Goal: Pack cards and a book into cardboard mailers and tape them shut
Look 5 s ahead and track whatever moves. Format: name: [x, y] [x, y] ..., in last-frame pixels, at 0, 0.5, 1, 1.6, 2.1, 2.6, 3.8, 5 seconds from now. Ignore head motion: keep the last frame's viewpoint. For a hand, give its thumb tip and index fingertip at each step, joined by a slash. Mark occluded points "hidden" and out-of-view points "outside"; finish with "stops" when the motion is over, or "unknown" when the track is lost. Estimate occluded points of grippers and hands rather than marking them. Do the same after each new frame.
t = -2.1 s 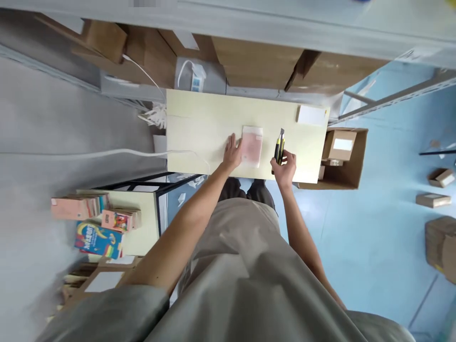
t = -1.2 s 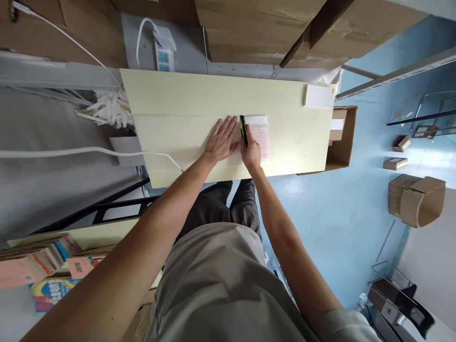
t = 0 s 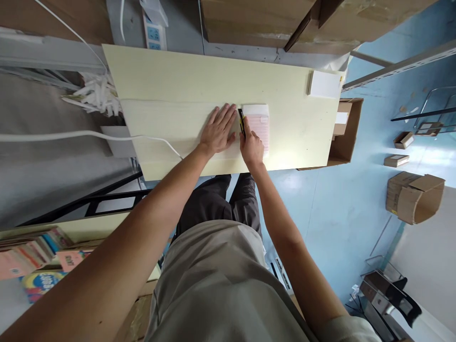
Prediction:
pink card pack in a white foam sleeve: [259, 128] [259, 128] [259, 128] [259, 128] [259, 128] [259, 128] [277, 132] [334, 118]
yellow and black utility knife: [242, 123] [243, 143] [244, 164] [258, 176] [357, 42] hidden hidden hidden
left hand: [237, 133]/[238, 108] [239, 133]/[239, 109] [239, 134]/[238, 109] [240, 133]/[240, 110] [258, 80]/[259, 23] unknown
right hand: [243, 133]/[245, 117] [244, 153]/[246, 135] [245, 173]/[247, 157] [257, 187]/[260, 168] [324, 80]/[351, 47] unknown

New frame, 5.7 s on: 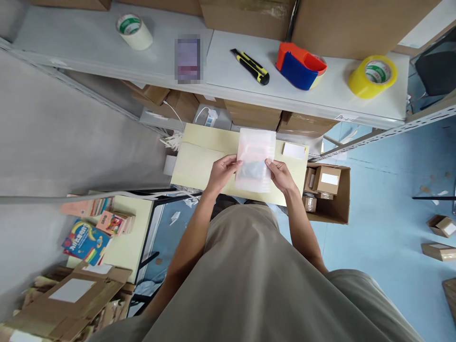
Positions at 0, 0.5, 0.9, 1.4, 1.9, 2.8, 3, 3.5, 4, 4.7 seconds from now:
pink card pack in a white foam sleeve: [255, 160] [241, 159] [230, 158] [195, 148] [194, 141] stops
small cardboard mailer box with a white label: [74, 294] [74, 294] [74, 294] [74, 294] [74, 294] [74, 294] [74, 294] [74, 294] [77, 294] [146, 256]
left hand: [243, 161]/[241, 157] [238, 168]/[241, 163] [218, 166]/[225, 158] [192, 154]/[192, 144] [193, 148]/[194, 140] [106, 220]/[123, 211] [82, 266]/[105, 249] outside outside [77, 293]/[83, 272]
right hand: [266, 159]/[265, 171] [248, 162]/[246, 161] [241, 162]/[243, 157] [199, 152]/[204, 151] [190, 145]/[199, 145] [111, 215]/[129, 207] [97, 252]/[118, 240] outside/[74, 327] [72, 330]/[83, 316] [132, 297]/[150, 271]

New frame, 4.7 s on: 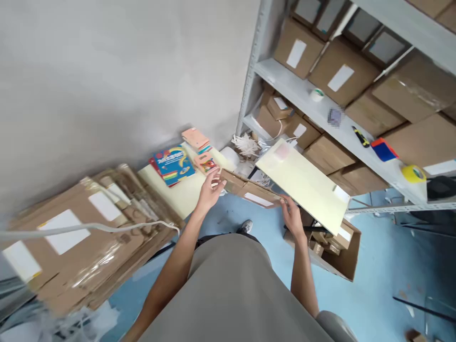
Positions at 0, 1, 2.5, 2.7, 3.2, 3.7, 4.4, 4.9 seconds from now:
small cardboard mailer box with a white label: [251, 192] [318, 173] [315, 166] [315, 163] [311, 161] [311, 163] [317, 166] [314, 169]
left hand: [227, 181]/[222, 173] [304, 157]/[303, 158] [311, 155]/[306, 154] [310, 154]/[309, 151] [304, 155]/[305, 155] [303, 156]/[304, 158] [307, 158]/[308, 160] [305, 162]/[303, 163]
right hand: [281, 199]/[276, 197] [337, 184]/[334, 187] [328, 170]/[325, 175] [327, 169]/[327, 172] [322, 168]/[321, 167] [322, 170]/[320, 173] [327, 175]/[324, 178] [325, 176]/[321, 178]

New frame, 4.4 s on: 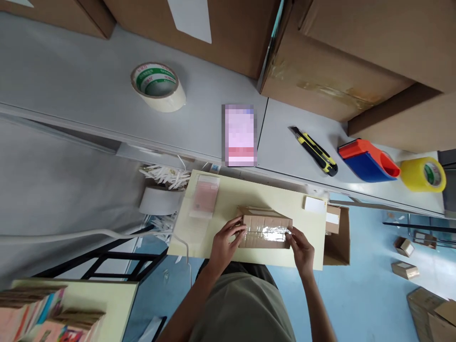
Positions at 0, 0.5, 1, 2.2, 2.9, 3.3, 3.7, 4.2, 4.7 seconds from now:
small cardboard mailer box with a white label: [266, 230] [267, 223] [270, 224] [260, 298] stops
orange and blue tape dispenser: [368, 161] [368, 161] [368, 161] [368, 161] [375, 182] [304, 241] [284, 255] [274, 261] [293, 272]
left hand: [243, 230]/[247, 228] [247, 217]/[248, 216] [253, 219]/[250, 217] [323, 203]/[318, 189] [333, 238]/[329, 223] [291, 269]/[287, 260] [269, 285]/[265, 248] [259, 259]/[256, 249] [243, 230]/[243, 233]
right hand: [287, 236]/[286, 231] [287, 224]/[283, 224] [288, 224]/[285, 221] [351, 183]/[345, 165] [366, 198]/[358, 191] [295, 262]/[290, 240] [280, 280]/[283, 248] [274, 281]/[281, 259] [284, 277]/[310, 281]

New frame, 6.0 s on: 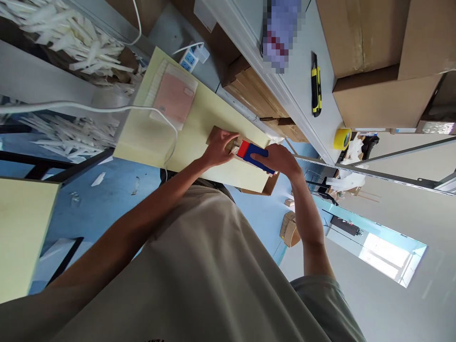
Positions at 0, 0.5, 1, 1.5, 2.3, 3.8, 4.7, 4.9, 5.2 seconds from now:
small cardboard mailer box with a white label: [232, 145] [238, 146] [248, 151] [264, 158] [259, 157] [254, 158] [273, 174] [268, 167] [251, 155]
orange and blue tape dispenser: [256, 156] [261, 158] [259, 156] [256, 157] [276, 167] hidden [327, 125] stops
left hand: [235, 150]/[236, 135] [234, 152]/[237, 143] [232, 153]/[234, 142] [243, 149]/[238, 135] [241, 148]/[234, 133] [241, 150]/[238, 134] [317, 161]/[331, 141] [270, 151]/[264, 131] [239, 148]/[227, 138]
right hand: [245, 154]/[262, 166] [251, 158]/[266, 166] [252, 157]/[262, 161] [253, 157]/[255, 153] [271, 168]/[274, 168] unknown

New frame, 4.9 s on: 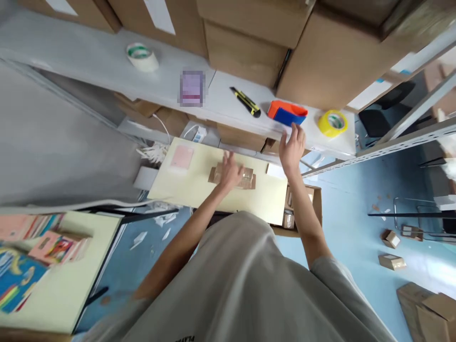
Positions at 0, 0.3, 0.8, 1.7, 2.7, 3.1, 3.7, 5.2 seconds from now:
pink card pack in a white foam sleeve: [182, 157] [182, 157] [182, 157] [182, 157] [182, 157] [182, 157] [182, 157] [171, 154]
small cardboard mailer box with a white label: [235, 177] [234, 176] [233, 177] [233, 180] [230, 176] [225, 178] [227, 180] [224, 176]
left hand: [245, 165]/[233, 151] [225, 175]/[217, 171] [219, 172]/[218, 180] [215, 183]/[213, 176] [222, 182]/[222, 176] [222, 194]/[223, 192] [220, 191]/[224, 192] unknown
right hand: [278, 139]/[284, 129] [244, 181]/[250, 182] [250, 176]/[248, 185] [251, 181]/[250, 181] [243, 180]/[239, 180] [241, 172]/[235, 164] [241, 170]/[239, 170] [173, 158]/[178, 158]

